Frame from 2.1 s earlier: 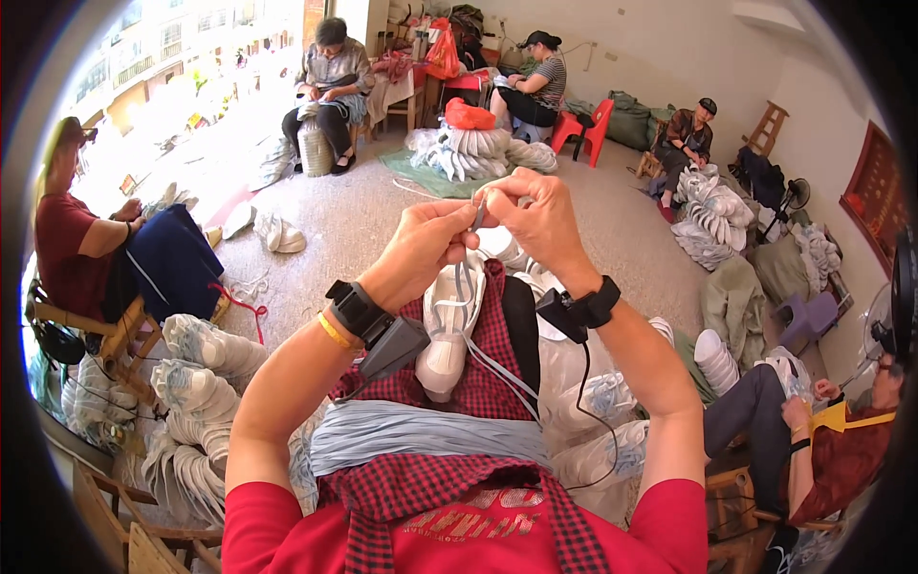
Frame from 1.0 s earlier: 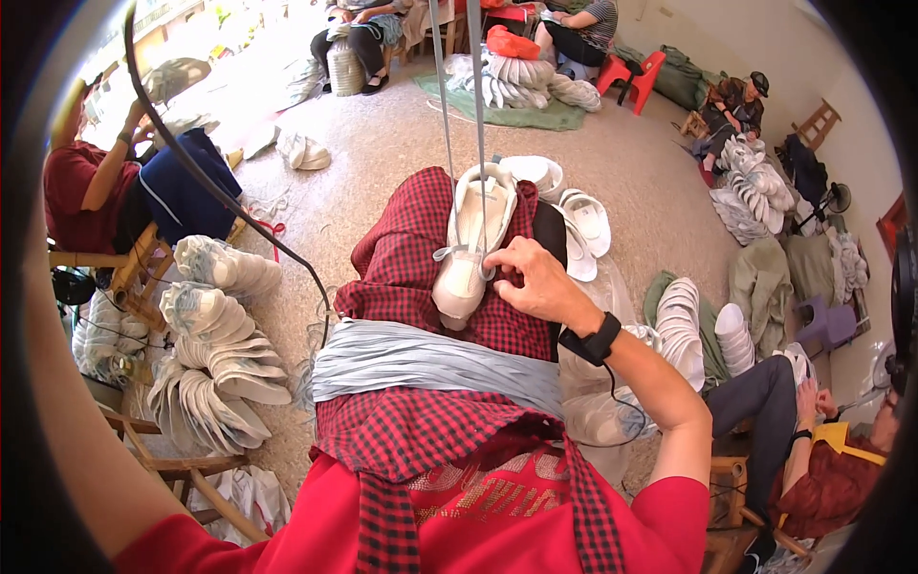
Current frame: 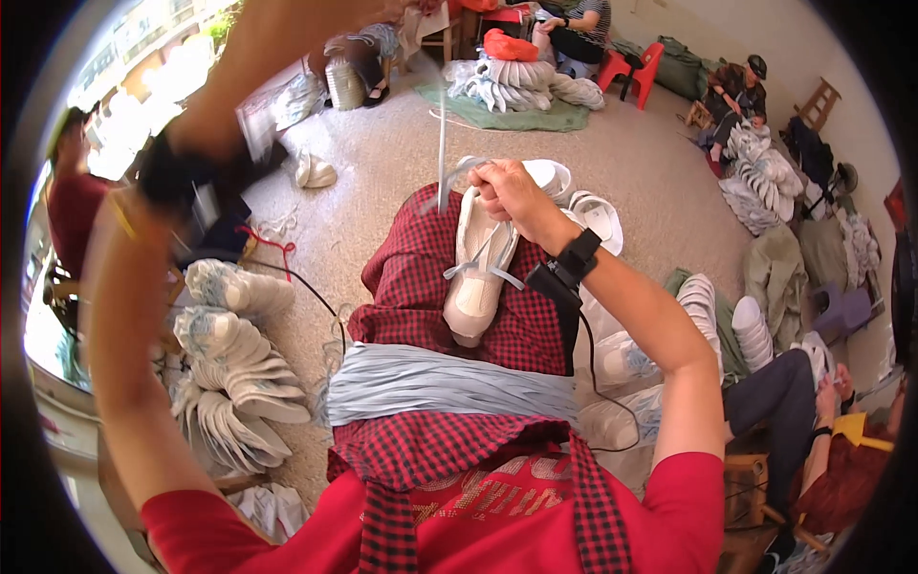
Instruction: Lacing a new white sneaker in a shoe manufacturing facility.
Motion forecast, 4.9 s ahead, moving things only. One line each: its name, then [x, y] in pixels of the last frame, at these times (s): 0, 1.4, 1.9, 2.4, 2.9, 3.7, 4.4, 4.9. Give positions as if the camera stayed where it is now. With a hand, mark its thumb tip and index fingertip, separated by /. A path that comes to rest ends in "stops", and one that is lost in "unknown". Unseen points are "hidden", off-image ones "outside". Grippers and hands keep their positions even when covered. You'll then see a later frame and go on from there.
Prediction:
grey shoelace: [480, 263] [467, 231] [486, 233] [500, 229] [493, 239] [475, 262] [478, 262] [446, 339]
left hand: outside [446, 273]/[445, 264] [456, 265]/[454, 258] [477, 276]/[453, 258] [462, 206]/[466, 218] [312, 186]/[310, 171] [318, 220]/[328, 215] [53, 234]/[57, 219]
right hand: [476, 165]/[474, 185] [411, 115]/[412, 119] [455, 113]/[448, 139] [510, 83]/[506, 110] [625, 46]/[638, 96] [615, 233]/[613, 221] [648, 242]/[639, 235] [896, 294]/[897, 283]

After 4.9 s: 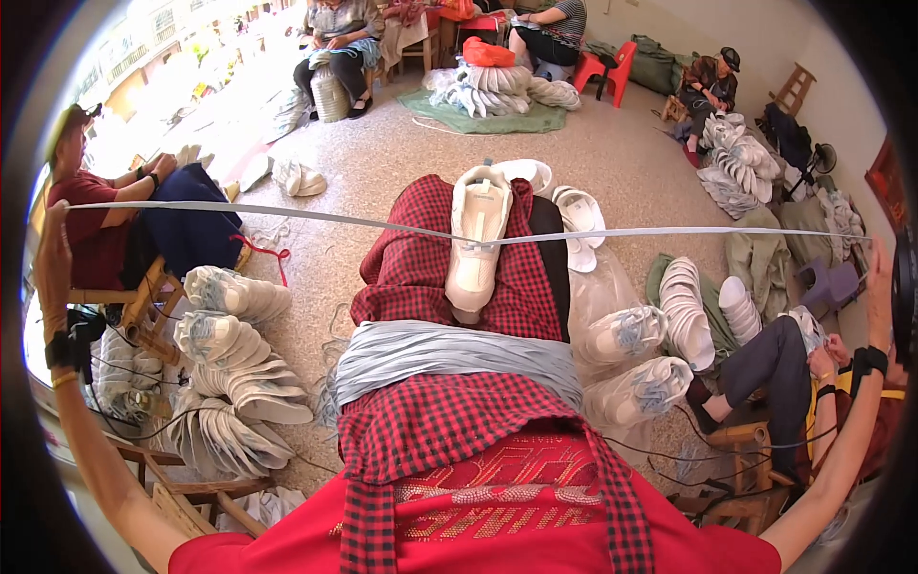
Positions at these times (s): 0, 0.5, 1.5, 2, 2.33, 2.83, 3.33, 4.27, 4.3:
grey shoelace: [475, 243] [510, 238] [473, 257] [474, 258] [475, 256] [475, 256] [474, 258] stops
right hand: [875, 247]/[875, 238] [808, 237]/[808, 223] [506, 253]/[508, 246] [502, 250]/[504, 244] [501, 249]/[505, 246] [501, 247]/[505, 244] [507, 248]/[504, 235] [494, 239]/[500, 241] [492, 237]/[499, 238]

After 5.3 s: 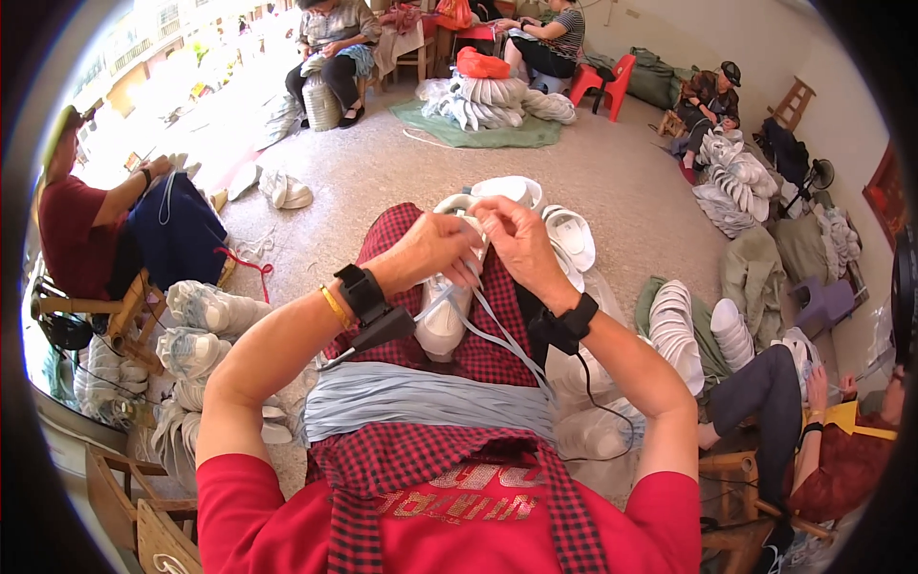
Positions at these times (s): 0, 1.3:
left hand: [482, 239]/[483, 256] [405, 292]/[402, 278]
right hand: [481, 218]/[474, 227] [539, 259]/[542, 251]

